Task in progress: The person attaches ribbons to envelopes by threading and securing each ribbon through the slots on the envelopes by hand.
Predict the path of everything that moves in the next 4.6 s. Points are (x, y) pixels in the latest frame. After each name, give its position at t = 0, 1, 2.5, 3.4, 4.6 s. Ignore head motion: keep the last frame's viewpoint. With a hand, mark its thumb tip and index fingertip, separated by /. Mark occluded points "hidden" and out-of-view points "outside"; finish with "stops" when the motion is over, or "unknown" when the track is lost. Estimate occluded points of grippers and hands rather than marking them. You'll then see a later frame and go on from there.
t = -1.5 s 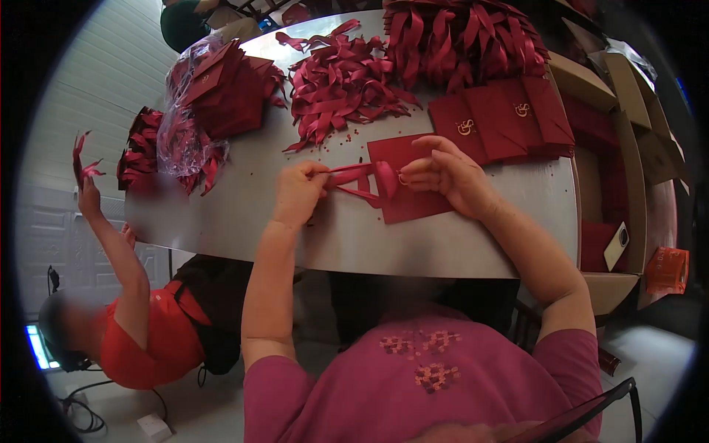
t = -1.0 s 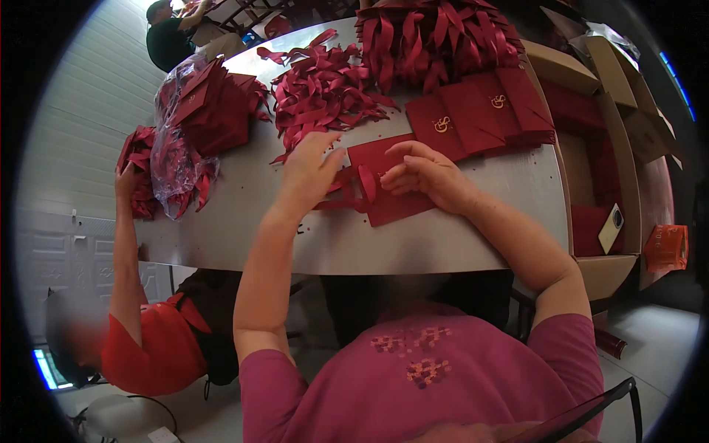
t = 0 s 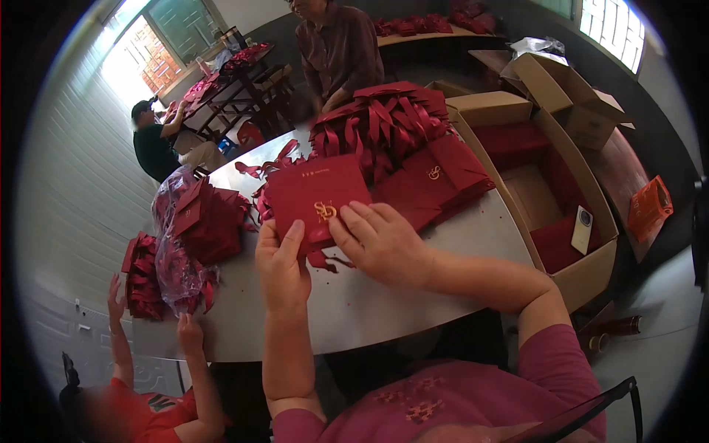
red envelope with gold logo: (403, 202) (403, 202) (375, 274) (391, 277) (389, 266)
red satin ribbon: hidden hidden (276, 230) (366, 228) (408, 255)
left hand: (292, 220)/(293, 214) (316, 223)/(316, 224) (345, 258)/(336, 252) (367, 270)/(354, 245) (357, 251)/(362, 246)
right hand: (352, 247)/(338, 221) (382, 194)/(353, 164) (278, 225)/(275, 224) (381, 215)/(378, 210) (385, 235)/(385, 234)

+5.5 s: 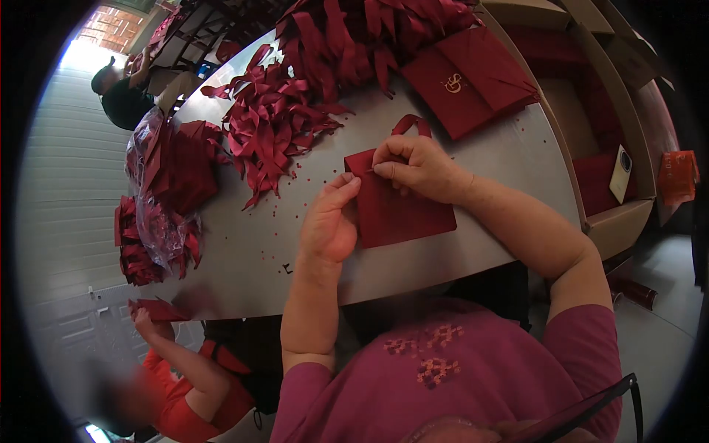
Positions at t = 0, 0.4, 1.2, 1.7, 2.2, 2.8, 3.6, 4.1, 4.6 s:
red envelope with gold logo: (400, 200) (394, 203) (398, 202) (402, 201) (414, 209) (434, 219) (397, 207) (405, 213) (405, 213)
red satin ribbon: (410, 123) (409, 123) (408, 122) (412, 120) (418, 126) (438, 131) (411, 141) (359, 161) (361, 172)
left hand: (354, 180)/(365, 166) (349, 169)/(354, 166) (347, 171)/(353, 165) (346, 171)/(354, 164) (371, 179)/(372, 170) (372, 183)/(372, 178) (346, 188)/(345, 187) (328, 190)/(322, 189) (383, 192)/(381, 192)
right hand: (378, 169)/(378, 170) (377, 181)/(377, 181) (377, 174)/(379, 173) (378, 168)/(381, 166) (385, 174)/(390, 171) (388, 182)/(392, 176) (500, 115)/(478, 93) (406, 170)/(373, 155) (393, 178)/(375, 167)

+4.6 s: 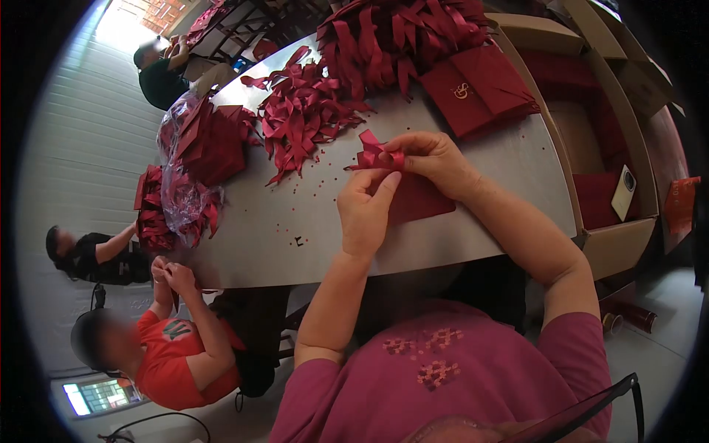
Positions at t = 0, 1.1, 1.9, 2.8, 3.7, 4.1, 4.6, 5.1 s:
red envelope with gold logo: (410, 190) (410, 190) (414, 173) (400, 181) (399, 184) (404, 179) (408, 177) (403, 170)
red satin ribbon: (374, 155) (386, 147) (392, 144) (385, 158) (381, 162) (384, 152) (386, 147) (387, 140)
left hand: (392, 173)/(390, 176) (407, 200)/(405, 196) (380, 187)/(377, 183) (394, 199)/(389, 187) (392, 207)/(391, 182) (375, 179)/(371, 179) (376, 183)/(373, 177) (382, 191)/(375, 177)
right hand: (401, 163)/(386, 151) (417, 200)/(408, 192) (414, 196)/(414, 194) (413, 199)/(413, 196) (411, 201)/(409, 197) (411, 198)/(412, 192) (406, 193)/(407, 190) (395, 192)/(399, 186)

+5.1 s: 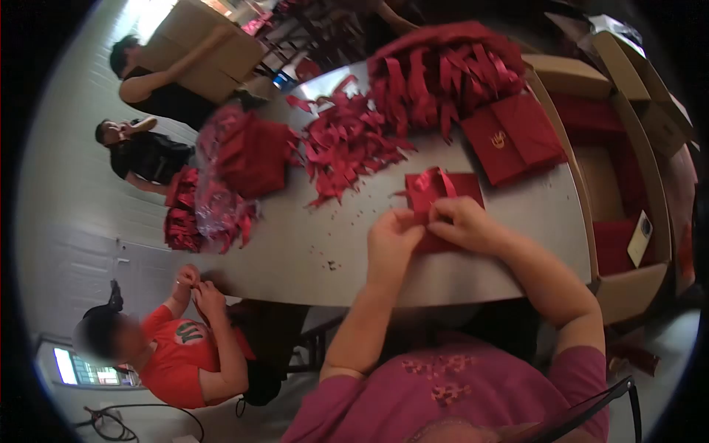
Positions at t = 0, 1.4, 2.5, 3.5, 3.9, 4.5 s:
red envelope with gold logo: (443, 210) (441, 208) (440, 222) (436, 220) stops
red satin ribbon: (430, 181) (428, 180) (431, 191) (438, 218) (410, 215) (406, 224)
left hand: (421, 227)/(415, 214) (410, 230)/(414, 216) (414, 240)/(415, 234) (393, 217)/(392, 216) (369, 242)/(368, 239) (356, 250)/(356, 245)
right hand: (432, 230)/(436, 225) (450, 187)/(462, 181) (436, 207)/(427, 170) (439, 199)/(425, 173) (435, 193)/(422, 179) (428, 205)/(422, 191)

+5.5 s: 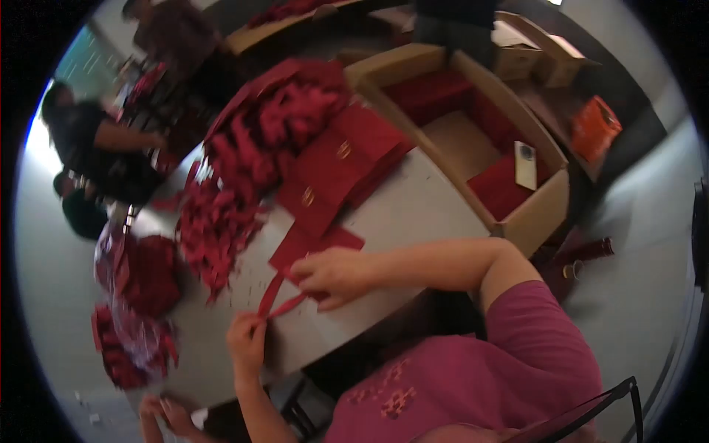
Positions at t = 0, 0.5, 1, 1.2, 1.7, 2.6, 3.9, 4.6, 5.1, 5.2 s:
red envelope with gold logo: (316, 253) (319, 253) (320, 231) (321, 231) (291, 259) (297, 319) (310, 294) (305, 276) (308, 268) (309, 270)
red satin ribbon: (279, 288) (282, 285) (290, 253) (286, 253) (245, 269) (250, 335) (302, 331) (291, 319) (295, 314) (294, 314)
red satin ribbon: hidden hidden hidden hidden hidden hidden (192, 278) (218, 287) (261, 271) (266, 272)
left hand: (262, 323)/(260, 323) (271, 318)/(245, 289) (310, 274)/(291, 257) (300, 270)/(285, 255) (203, 277)/(202, 249) (243, 302)/(233, 257) (258, 271)/(256, 255) (267, 272)/(266, 264) stops
right hand: (325, 305)/(312, 291) (315, 306)/(318, 291) (319, 282)/(317, 273) (314, 277)/(303, 269) (286, 215)/(278, 212) (275, 261)/(270, 262) (208, 302)/(207, 300) (182, 194)/(168, 193) (268, 193)/(245, 190) (268, 193)/(240, 186)

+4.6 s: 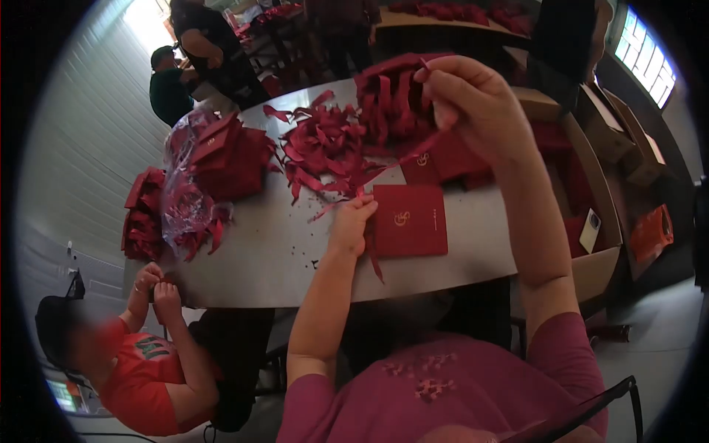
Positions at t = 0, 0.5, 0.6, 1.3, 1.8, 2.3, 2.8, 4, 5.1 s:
red envelope with gold logo: (408, 219) (413, 214) (414, 215) (390, 213) (390, 213) (391, 211) (414, 228) (444, 222) (443, 223)
red satin ribbon: (372, 253) (377, 250) (377, 249) (352, 242) (352, 242) (356, 248) (370, 262) (407, 250) (406, 252)
red satin ribbon: (404, 157) (449, 163) (458, 164) (446, 170) (525, 205) (484, 239) (519, 242) (510, 225) (496, 221)
left hand: (375, 201)/(375, 195) (375, 200)/(376, 195) (378, 202)/(378, 199) (367, 178)/(372, 176) (352, 166)/(350, 163) (356, 201)/(347, 208) (382, 207)/(378, 203) (411, 208)/(416, 208) (408, 206)/(412, 205)
right hand: (436, 78)/(420, 71) (491, 117)/(476, 106) (498, 115)/(483, 101) (510, 129)/(498, 117) (564, 135)/(553, 121) (434, 211)/(431, 207) (438, 232)/(435, 227) (429, 211)/(430, 208) (427, 209)/(431, 209)

